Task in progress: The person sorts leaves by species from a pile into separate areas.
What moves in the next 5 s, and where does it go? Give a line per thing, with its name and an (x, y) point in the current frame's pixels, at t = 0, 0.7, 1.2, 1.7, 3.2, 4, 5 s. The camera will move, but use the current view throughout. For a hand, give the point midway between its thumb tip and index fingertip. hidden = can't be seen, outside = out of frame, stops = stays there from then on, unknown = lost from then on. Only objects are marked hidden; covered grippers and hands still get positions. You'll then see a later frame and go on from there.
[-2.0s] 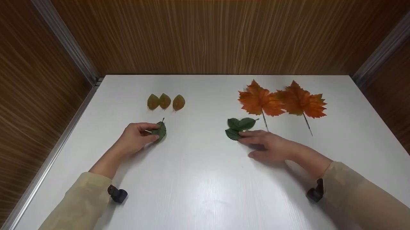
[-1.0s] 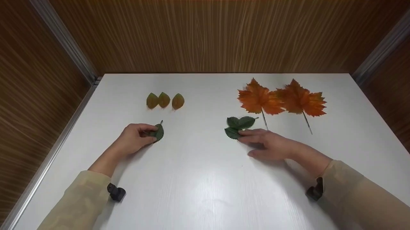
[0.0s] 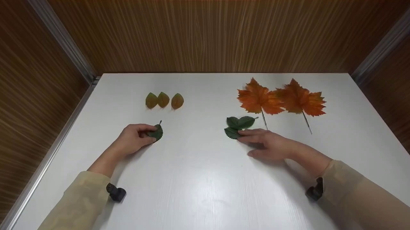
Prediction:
left hand: (160, 134) (159, 134) (158, 130) (159, 126) (157, 126) (158, 123) (157, 122)

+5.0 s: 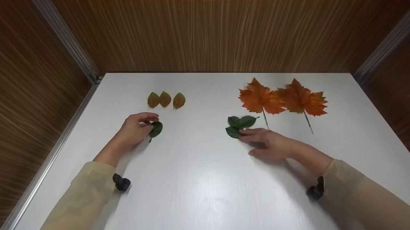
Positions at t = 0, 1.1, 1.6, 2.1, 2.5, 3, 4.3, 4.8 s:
dark green serrated leaf: (234, 121) (234, 121) (234, 121) (234, 121) (234, 121) (234, 120) (225, 115) (201, 112)
left hand: (159, 121) (185, 113) (218, 108) (234, 112) (236, 115) (236, 117) (223, 111) (203, 103)

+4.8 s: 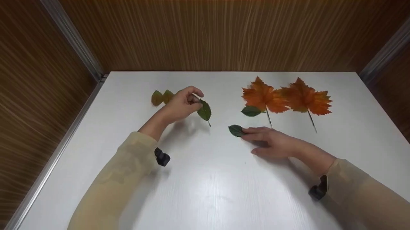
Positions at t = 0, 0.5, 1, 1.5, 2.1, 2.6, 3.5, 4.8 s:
dark green serrated leaf: (204, 110) (184, 111) (175, 120) (176, 123) stops
left hand: (206, 101) (187, 103) (178, 112) (179, 115) (180, 117) (177, 121) (177, 135) (178, 138)

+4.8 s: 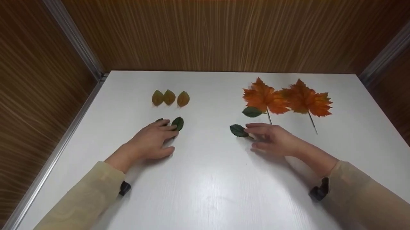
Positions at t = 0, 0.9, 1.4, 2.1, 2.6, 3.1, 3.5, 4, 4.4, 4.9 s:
dark green serrated leaf: (239, 130) (239, 130) (238, 131) (238, 130) (235, 130) (220, 127) (205, 128) (195, 129) stops
right hand: (252, 137) (245, 124) (243, 127) (245, 130) (242, 131) (227, 128) (212, 128) (201, 129) stops

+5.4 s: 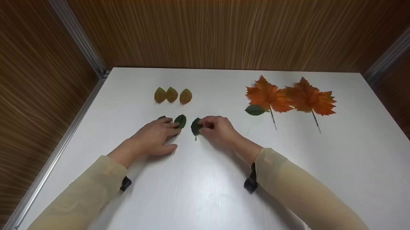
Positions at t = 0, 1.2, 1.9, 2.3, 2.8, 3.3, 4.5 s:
dark green serrated leaf: (255, 110) (255, 110) (253, 110) (254, 110) (253, 110) (253, 110) (238, 117)
right hand: (203, 126) (256, 100) (257, 105) (257, 107) (256, 107) (256, 107) (242, 116)

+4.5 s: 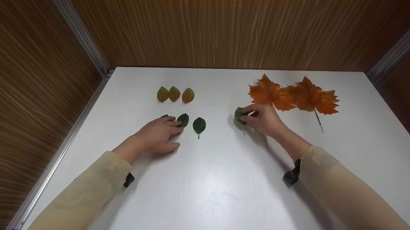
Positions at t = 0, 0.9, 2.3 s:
dark green serrated leaf: (240, 116) (218, 125) (221, 127)
right hand: (244, 115) (222, 123) unknown

